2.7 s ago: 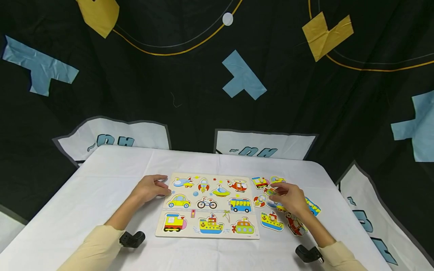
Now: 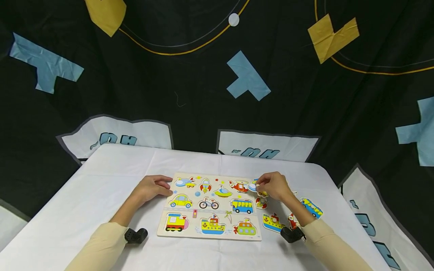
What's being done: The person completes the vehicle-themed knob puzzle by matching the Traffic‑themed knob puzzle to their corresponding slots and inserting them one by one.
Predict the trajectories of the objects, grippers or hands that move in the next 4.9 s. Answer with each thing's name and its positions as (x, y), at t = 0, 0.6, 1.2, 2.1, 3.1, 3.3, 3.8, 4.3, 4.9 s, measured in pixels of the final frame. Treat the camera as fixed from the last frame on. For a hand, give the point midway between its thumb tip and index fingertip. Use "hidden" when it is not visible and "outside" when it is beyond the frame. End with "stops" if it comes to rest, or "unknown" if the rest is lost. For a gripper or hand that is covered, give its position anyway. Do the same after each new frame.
blue, white and yellow airplane puzzle piece: (257, 190) (235, 179) (208, 174) (186, 182) stops
right hand: (251, 186) (229, 175) (202, 170) (182, 178) (179, 178) (179, 179) (179, 179) (182, 178) (198, 173)

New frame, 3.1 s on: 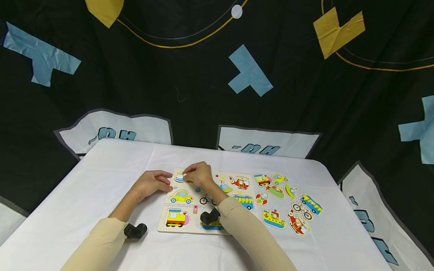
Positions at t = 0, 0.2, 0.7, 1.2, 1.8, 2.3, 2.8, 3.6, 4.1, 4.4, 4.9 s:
right hand: (179, 175) (179, 175) (179, 175) (182, 174) (198, 169) (215, 167) (236, 168) (253, 183) (256, 191) (256, 194) (256, 195)

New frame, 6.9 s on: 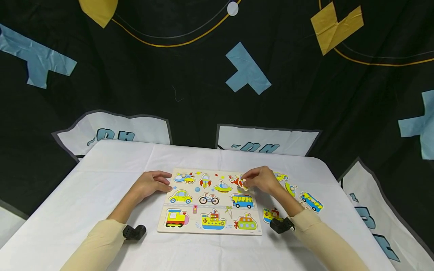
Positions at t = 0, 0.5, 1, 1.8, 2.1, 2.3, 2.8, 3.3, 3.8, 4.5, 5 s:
red-finned rocket puzzle piece: (243, 183) (234, 178) (222, 179) (207, 181) stops
right hand: (238, 180) (228, 174) (216, 174) (202, 177) (201, 179) (201, 179) (199, 179) (199, 179) (198, 179) (200, 178) (213, 174)

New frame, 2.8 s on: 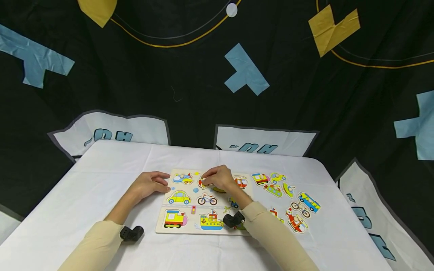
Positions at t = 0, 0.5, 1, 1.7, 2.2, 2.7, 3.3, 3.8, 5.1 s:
right hand: (198, 179) (197, 179) (197, 180) (198, 179) (212, 174) (236, 171) (263, 172) (276, 176) (282, 188)

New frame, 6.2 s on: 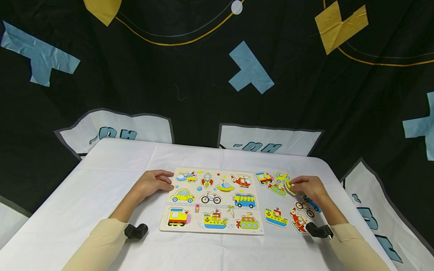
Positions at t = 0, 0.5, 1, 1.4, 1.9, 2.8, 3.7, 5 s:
yellow-green flying saucer puzzle piece: (290, 186) (282, 182) (272, 181) (263, 180) (250, 180) (228, 187) (223, 187) (224, 186)
right hand: (285, 185) (278, 181) (267, 179) (258, 177) (245, 178) (224, 186) (219, 186) (224, 178)

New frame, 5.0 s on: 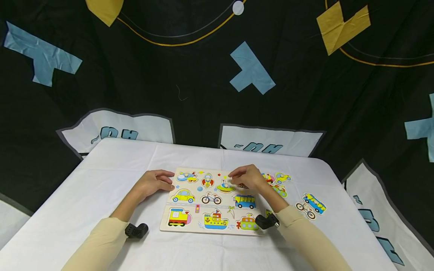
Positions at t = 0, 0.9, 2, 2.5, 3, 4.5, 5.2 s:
red helicopter puzzle piece: (299, 222) (299, 222) (299, 222) (299, 222) (299, 222) (300, 223) (290, 205)
right hand: (225, 178) (251, 171) (283, 188) (288, 202) (291, 215) (293, 220) (282, 202)

